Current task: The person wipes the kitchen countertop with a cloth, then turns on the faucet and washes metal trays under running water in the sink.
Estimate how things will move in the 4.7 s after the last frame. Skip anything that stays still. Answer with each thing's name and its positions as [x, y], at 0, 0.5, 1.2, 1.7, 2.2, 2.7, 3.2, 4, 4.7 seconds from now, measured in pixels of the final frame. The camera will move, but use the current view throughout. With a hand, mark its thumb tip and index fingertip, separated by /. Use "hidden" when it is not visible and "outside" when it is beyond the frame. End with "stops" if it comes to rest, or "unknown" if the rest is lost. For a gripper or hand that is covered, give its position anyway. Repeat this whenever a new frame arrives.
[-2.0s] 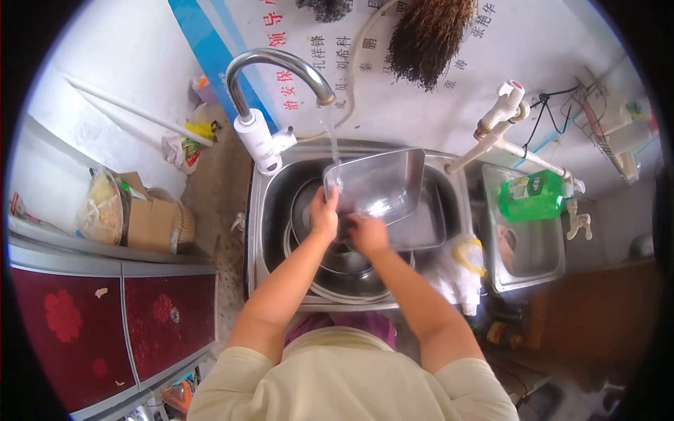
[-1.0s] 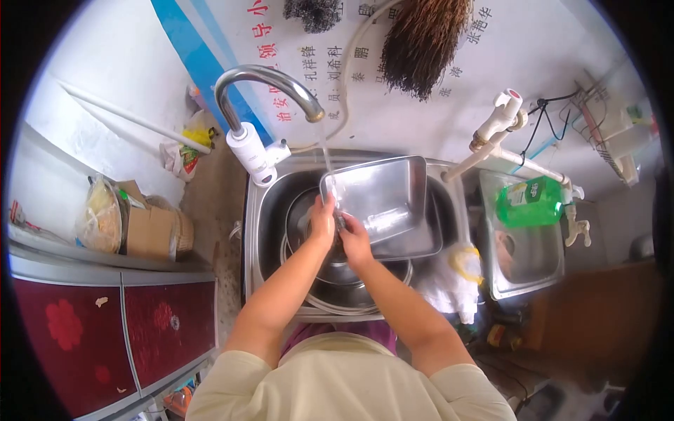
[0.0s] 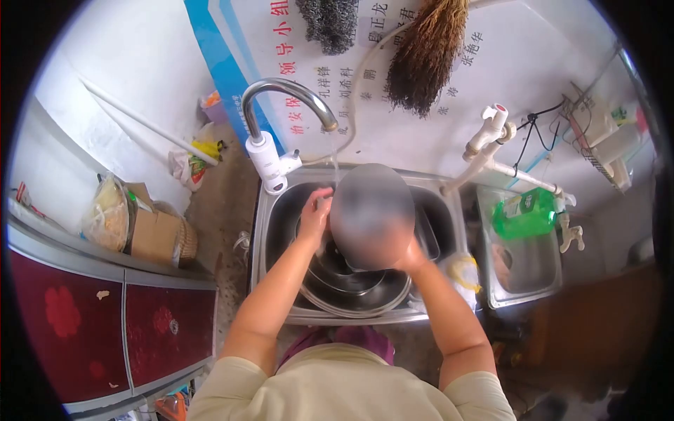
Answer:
deep rectangular steel tray: [373, 216] [369, 223] [360, 218] [345, 212] [335, 220] [341, 212] [356, 205] [362, 216] [375, 199]
steel wool scrubber: [359, 223] [375, 174] [374, 162] [377, 172] [368, 173] hidden hidden [410, 192] [436, 238]
left hand: [328, 198]/[328, 193] [333, 180]/[332, 203] [323, 169]/[323, 194] [303, 194]/[303, 208] [299, 176]/[297, 197] [301, 178]/[299, 196] [304, 181]/[303, 204] [330, 217]/[317, 231] [328, 234]/[329, 224]
right hand: [364, 245]/[367, 233] [368, 184]/[375, 165] [375, 168]/[383, 156] [365, 165]/[372, 167] [353, 175]/[364, 166] [382, 183]/[392, 179] [348, 194]/[350, 212] [400, 195]/[406, 184] [432, 237]/[435, 223]

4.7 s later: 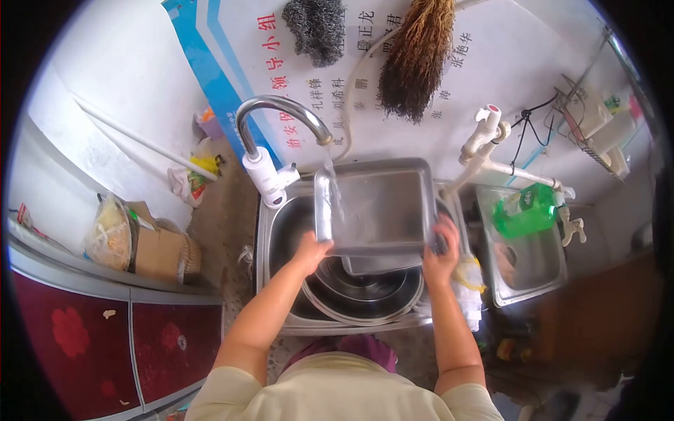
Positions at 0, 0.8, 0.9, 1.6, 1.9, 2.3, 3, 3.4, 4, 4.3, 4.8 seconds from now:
deep rectangular steel tray: [374, 207] [355, 209] [353, 210] [376, 205] [375, 208] [380, 206] [408, 204] [412, 204] [381, 209] [354, 202] [353, 213]
steel wool scrubber: [437, 242] [421, 236] [423, 236] [450, 228] [450, 231] [452, 236] [468, 233] [472, 234] [446, 235] [427, 232] [390, 235]
left hand: [330, 245]/[330, 235] [312, 242]/[310, 233] [317, 239]/[314, 237] [325, 233]/[335, 221] [335, 230]/[339, 224] [335, 229]/[343, 220] [350, 189]/[358, 187] [352, 196]/[349, 184] [335, 214]/[340, 203] [309, 217]/[310, 192] [321, 248]/[317, 217]
right hand: [433, 242]/[435, 228] [415, 230]/[422, 219] [420, 226]/[424, 217] [445, 226]/[448, 214] [442, 239]/[444, 221] [444, 243]/[447, 224] [464, 233]/[470, 220] [466, 233]/[473, 221] [433, 232]/[445, 223] [425, 226]/[428, 220] [388, 224]/[394, 217]

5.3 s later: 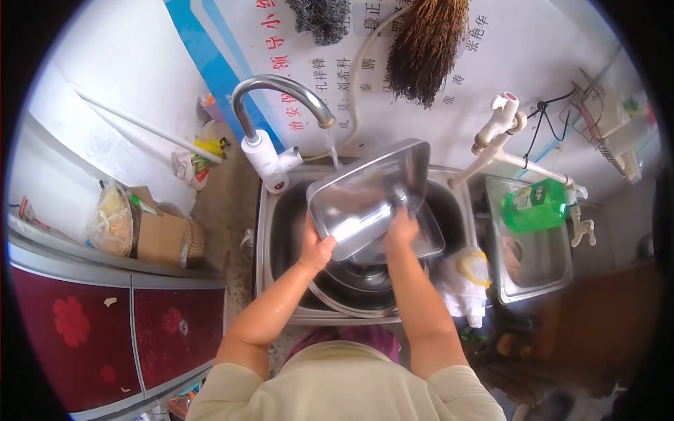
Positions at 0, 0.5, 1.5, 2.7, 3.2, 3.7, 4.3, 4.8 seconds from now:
deep rectangular steel tray: [369, 198] [377, 180] [349, 182] [346, 191] [323, 188] [328, 195] [348, 254] [352, 262]
rectangular steel tray: [400, 240] [400, 240] [400, 240] [400, 240] [400, 240] [413, 210] [364, 204] [345, 231]
rectangular steel tray: hidden hidden hidden hidden hidden [419, 205] [368, 198] [351, 231]
steel wool scrubber: [400, 208] [402, 220] [400, 207] [384, 251] [373, 271] [450, 212] [390, 240] [338, 278]
left hand: [329, 236]/[325, 207] [330, 227]/[330, 199] [337, 248]/[339, 226] [304, 235]/[299, 219] [288, 240]/[282, 212] [288, 241]/[282, 210] [319, 247]/[318, 236] [312, 228]/[301, 208]
right hand: [401, 205]/[401, 209] [395, 223]/[398, 211] [397, 211]/[406, 206] [384, 257]/[383, 239] [382, 267]/[371, 260] [441, 225]/[438, 209] [388, 249]/[386, 234] [346, 275]/[340, 270]

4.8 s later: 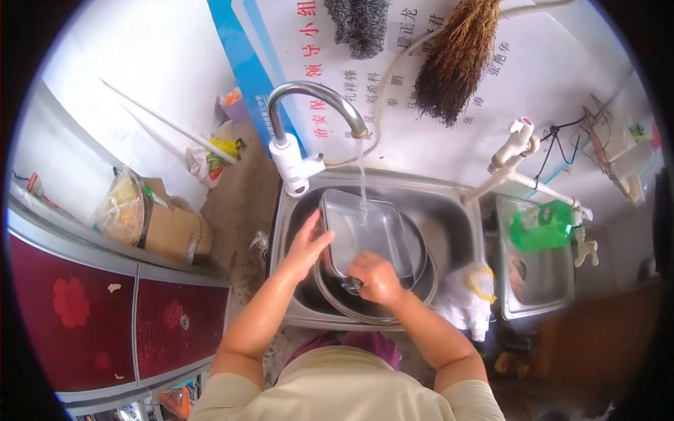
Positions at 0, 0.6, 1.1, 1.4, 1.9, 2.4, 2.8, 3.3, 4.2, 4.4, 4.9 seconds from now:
rectangular steel tray: [366, 237] [369, 225] [367, 235] [366, 231] [369, 226] [354, 262] stops
rectangular steel tray: [369, 239] [377, 217] [395, 213] [388, 216] [389, 216] [377, 214] [382, 213] [396, 202] [355, 210] [356, 207] [358, 214]
steel wool scrubber: [353, 283] [398, 265] [416, 261] [408, 266] [405, 268] [410, 263] [440, 232] [448, 175] [379, 199] [367, 215] [379, 201]
left hand: [332, 233]/[321, 213] [347, 231]/[339, 198] [349, 200]/[349, 193] [350, 191]/[348, 189] [342, 202]/[341, 192] [342, 186]/[345, 160] [324, 184]/[333, 165] [357, 185]/[351, 203] [308, 196]/[320, 207] [308, 195]/[321, 205] [328, 199]/[345, 201]
right hand: [360, 281]/[355, 275] [392, 269]/[395, 259] [406, 263]/[415, 254] [398, 268]/[406, 259] [394, 270]/[402, 262] [400, 263]/[407, 254] [436, 243]/[430, 229] [437, 184]/[455, 160] [372, 205]/[379, 188] [362, 215]/[371, 197] [377, 200]/[383, 184]

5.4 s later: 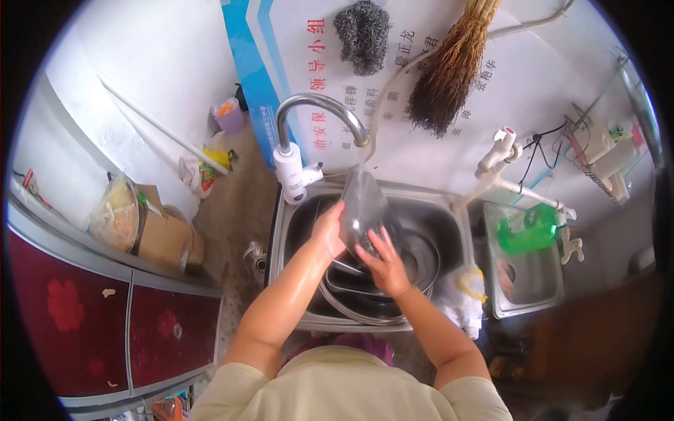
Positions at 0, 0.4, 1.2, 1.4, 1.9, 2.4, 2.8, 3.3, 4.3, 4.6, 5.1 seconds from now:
rectangular steel tray: [366, 216] [370, 206] [372, 223] [373, 223] [367, 226] [361, 233] [368, 226] [386, 203] [367, 224] [379, 215] [378, 208]
steel wool scrubber: [371, 243] [374, 219] [394, 254] [400, 258] [390, 258] [372, 227] [347, 218] [371, 197] [389, 193] [374, 193] [357, 199]
left hand: [342, 201]/[357, 202] [357, 199]/[375, 196] [346, 205]/[360, 205] [343, 206]/[358, 207] [330, 215]/[343, 214] [316, 228]/[329, 224] [321, 228]/[332, 225] [358, 213]/[361, 212] [330, 186]/[336, 209] [337, 178]/[340, 204] [329, 179]/[332, 205]
right hand: [373, 262]/[360, 248] [362, 233]/[376, 193] [389, 274]/[397, 234] [396, 278]/[399, 240] [390, 275]/[388, 237] [369, 231]/[372, 214] [344, 229]/[344, 208] [360, 211]/[357, 199] [379, 192]/[378, 189] [369, 199]/[372, 183] [357, 213]/[359, 192]

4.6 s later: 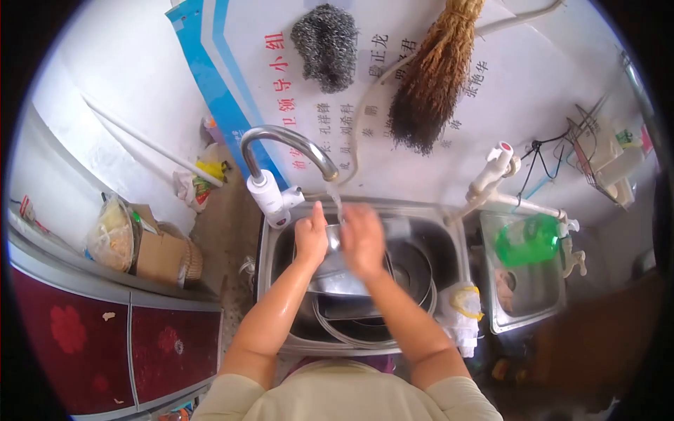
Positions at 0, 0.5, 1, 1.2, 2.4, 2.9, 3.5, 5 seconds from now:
rectangular steel tray: [363, 240] [362, 231] [355, 232] [358, 228] [367, 234] [367, 226] [364, 240] [360, 255]
steel wool scrubber: [355, 219] [337, 226] [370, 224] [364, 244] [358, 203] [352, 199] [417, 231] [330, 275]
left hand: [316, 204]/[322, 229] [309, 204]/[314, 230] [308, 201]/[314, 228] [308, 200]/[313, 225] [339, 199]/[341, 215] [323, 193]/[330, 214] [309, 200]/[316, 204] [318, 245]/[314, 233]
right hand: [350, 226]/[352, 208] [338, 241]/[339, 219] [364, 229]/[373, 209] [353, 240]/[379, 233] [345, 204]/[349, 192] [352, 209]/[351, 193] [422, 210]/[408, 226] [336, 280]/[331, 266]

